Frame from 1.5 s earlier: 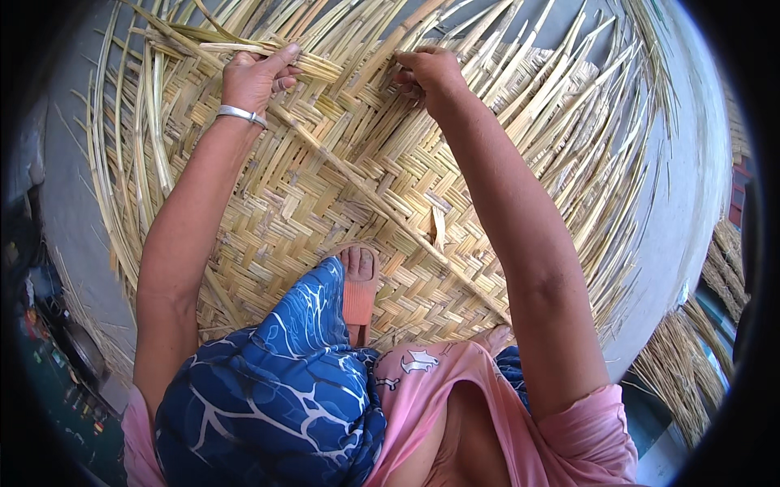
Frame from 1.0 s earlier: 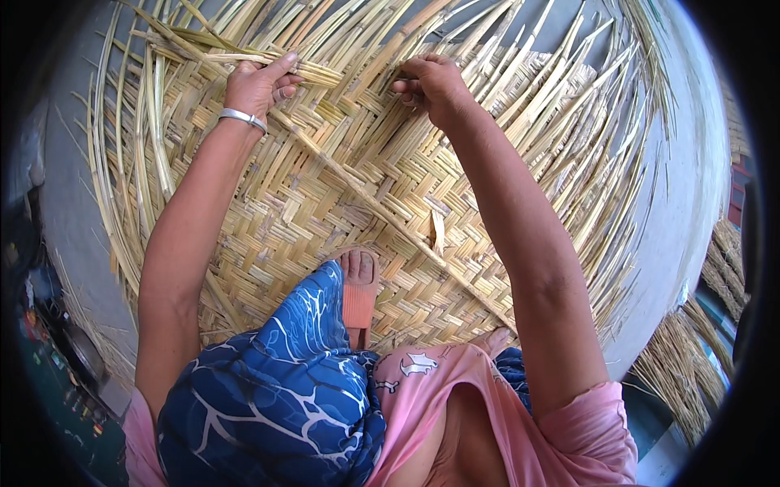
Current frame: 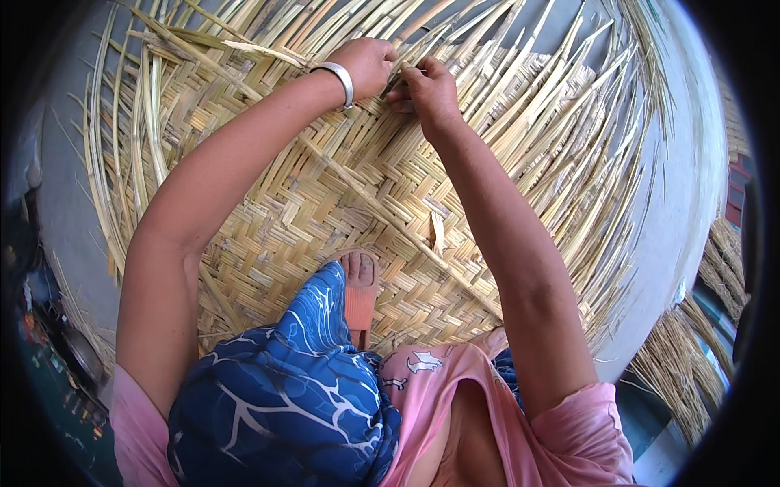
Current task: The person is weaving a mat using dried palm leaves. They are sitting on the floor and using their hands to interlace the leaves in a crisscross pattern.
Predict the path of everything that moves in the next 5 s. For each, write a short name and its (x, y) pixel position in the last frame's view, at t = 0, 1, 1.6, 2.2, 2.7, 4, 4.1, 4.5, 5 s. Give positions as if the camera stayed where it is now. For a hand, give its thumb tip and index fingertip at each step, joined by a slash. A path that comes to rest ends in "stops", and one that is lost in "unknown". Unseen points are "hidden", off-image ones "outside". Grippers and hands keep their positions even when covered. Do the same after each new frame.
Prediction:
bunch of greenish-yellow palm strips: (262, 51) (262, 51) (262, 51) (282, 52) (282, 56) (236, 48) (234, 47) (238, 36) (327, 40)
left hand: (391, 67)/(390, 61) (396, 82)/(389, 66) (386, 41)/(378, 39) (338, 71)/(312, 61) (332, 73)/(309, 62) (241, 48)/(231, 43) (235, 47)/(228, 42) outside (323, 21)/(321, 9)
right hand: (404, 67)/(406, 73) (428, 35)/(422, 42) (413, 57)/(417, 56) (416, 60)/(421, 56) (388, 121)/(390, 94) (312, 75)/(316, 71) (312, 75)/(315, 72) (315, 79)/(317, 76) (326, 71)/(331, 70)

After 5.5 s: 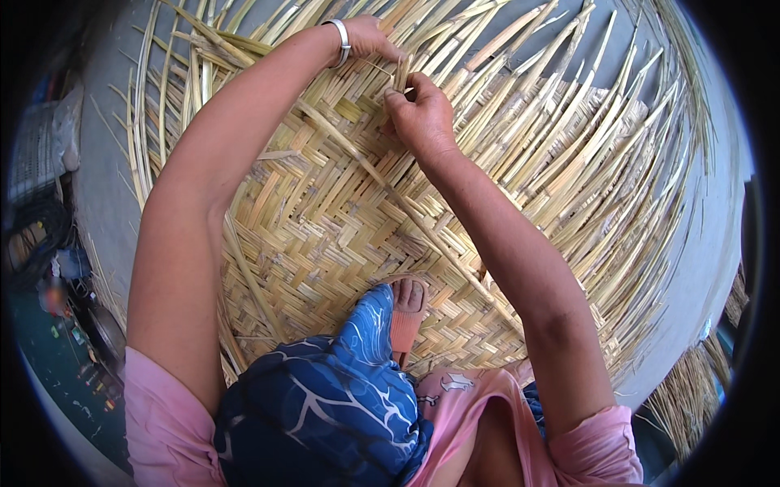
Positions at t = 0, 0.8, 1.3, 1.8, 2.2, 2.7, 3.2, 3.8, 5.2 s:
bunch of greenish-yellow palm strips: (402, 73) (354, 65) (355, 38) (313, 43) (290, 53) (278, 37) (264, 24) (351, 6) (374, 13)
left hand: (408, 59)/(400, 50) (387, 36)/(397, 32) (345, 14)/(359, 12) (309, 33)/(304, 35) (295, 42)/(285, 45) (261, 26)/(255, 28) (240, 3)/outside (337, 32)/(331, 21) (337, 16)/(341, 26)
right hand: (392, 96)/(396, 88) (383, 93)/(387, 79) (383, 91)/(389, 79) (398, 100)/(399, 80) (396, 107)/(388, 90) (387, 102)/(383, 79) (322, 65)/(327, 63) (333, 60)/(338, 55) (345, 53)/(345, 54)

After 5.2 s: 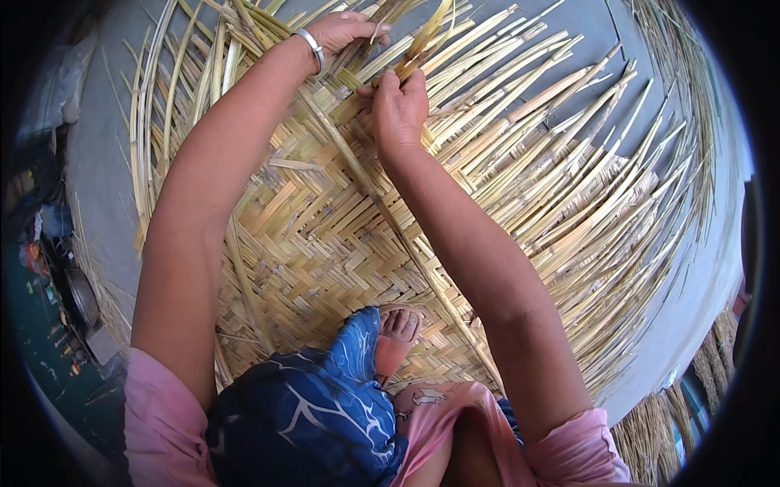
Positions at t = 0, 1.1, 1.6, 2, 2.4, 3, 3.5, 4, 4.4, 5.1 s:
long narrow dried palm strip: (392, 223) (392, 223) (392, 223) (392, 223) (392, 223) (392, 223) (402, 223) (420, 238) (429, 238) (426, 219)
bunch of greenish-yellow palm strips: (427, 34) (388, 26) (311, 31) (305, 35) (302, 21) outside (282, 15) stops
wide pale palm strip: hidden hidden hidden hidden hidden (221, 131) (196, 147) (190, 170) (190, 206) (207, 232)
left hand: (390, 28)/(389, 39) (366, 20)/(374, 10) (330, 35)/(334, 29) (322, 33)/(326, 23) (336, 8)/(323, 6) outside (209, 141)/(191, 136) (187, 170)/(184, 170) (186, 172)/(194, 171) (199, 178)/(211, 184)
right hand: (391, 71)/(389, 72) (377, 69)/(386, 69) (377, 84)/(377, 70) (369, 101)/(369, 96) (365, 98)/(368, 96) (424, 259)/(420, 224) (445, 308)/(448, 285) (455, 316)/(457, 296) (458, 311)/(462, 291) (461, 302)/(465, 281)

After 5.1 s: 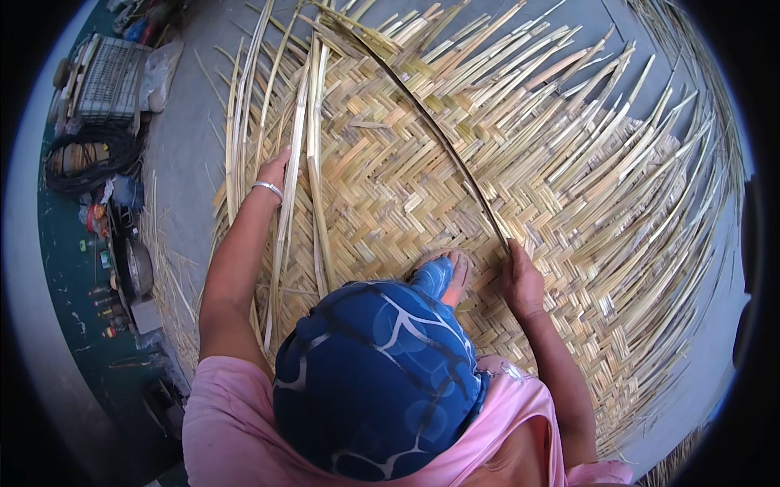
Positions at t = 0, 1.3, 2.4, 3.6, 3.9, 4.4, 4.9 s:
long narrow dried palm strip: (475, 190) (479, 193) (480, 196) (550, 312) stops
long orange-tan palm strip: hidden hidden (280, 137) (600, 167) (672, 361) (574, 400) (609, 346)
wide pale palm strip: (292, 170) (285, 151) hidden hidden hidden hidden hidden
left hand: (288, 144)/(296, 154) (277, 137)/(278, 142) (278, 126)/(287, 140) (544, 305)/(537, 301) (518, 321)/(499, 327) (533, 293)/(515, 284) (571, 279)/(555, 263)
right hand: (507, 260)/(511, 240) (508, 261)/(511, 239) (507, 257)/(510, 244) (609, 206)/(602, 210) (720, 321)/(716, 319) (637, 484)/(638, 478) (616, 365)/(622, 355)

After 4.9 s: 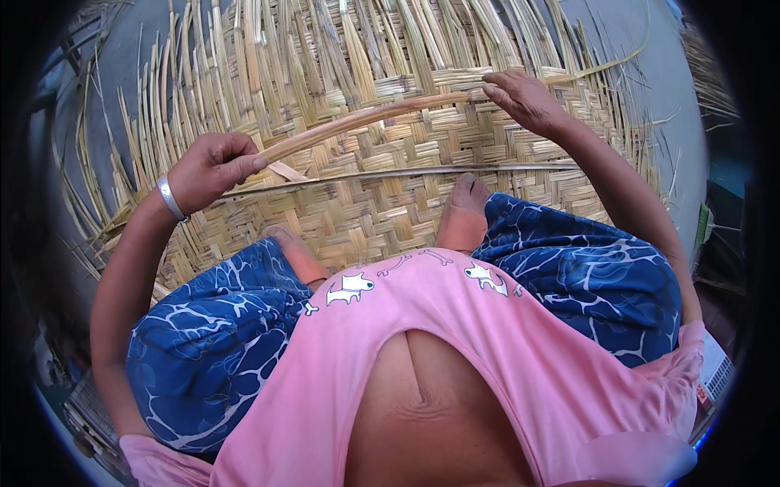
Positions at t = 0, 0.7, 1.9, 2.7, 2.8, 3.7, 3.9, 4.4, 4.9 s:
long orange-tan palm strip: (427, 102) (399, 40) (386, 20) (378, 1) (380, 0) (381, 7) (383, 1) (345, 10) (310, 1)
left hand: (263, 162)/(247, 175) (247, 65)/(242, 41) (262, 53)/(254, 62) (220, 28)/(259, 31) (235, 24)/(275, 31) (269, 18)/(273, 20) outside/(293, 1) outside outside
right hand: (490, 92)/(493, 77) (497, 75)/(496, 72) (358, 16)/(359, 17) (364, 0)/(357, 6) (368, 3)/(360, 9) (373, 10)/(364, 20) (372, 7)/(365, 18) (338, 15)/(331, 24) (354, 21)/(359, 31)

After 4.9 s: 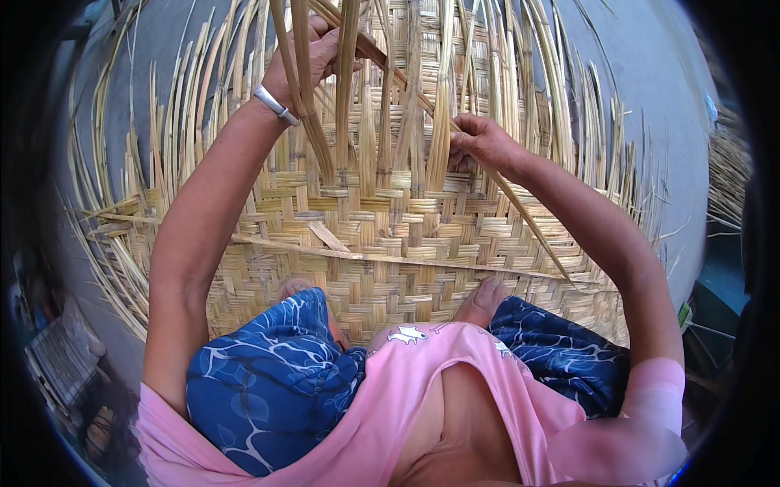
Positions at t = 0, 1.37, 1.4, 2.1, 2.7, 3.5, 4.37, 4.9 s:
long orange-tan palm strip: (429, 107) (319, 141) (318, 143) (267, 149) (314, 154) (275, 166) (279, 107) (303, 97)
left hand: (349, 26)/(355, 33) (234, 141)/(240, 139) (230, 145)/(235, 143) (323, 148)/(316, 144) (326, 153)/(309, 153) (250, 163)/(236, 168) (254, 131)/(246, 127) (272, 109)/(275, 110)
right hand: (448, 131)/(446, 138) (452, 135)/(457, 141) (453, 134)/(458, 139) (460, 140)/(471, 146) (454, 153)/(467, 155) (378, 155)/(389, 153) (306, 150)/(315, 147) (311, 146)/(322, 142)

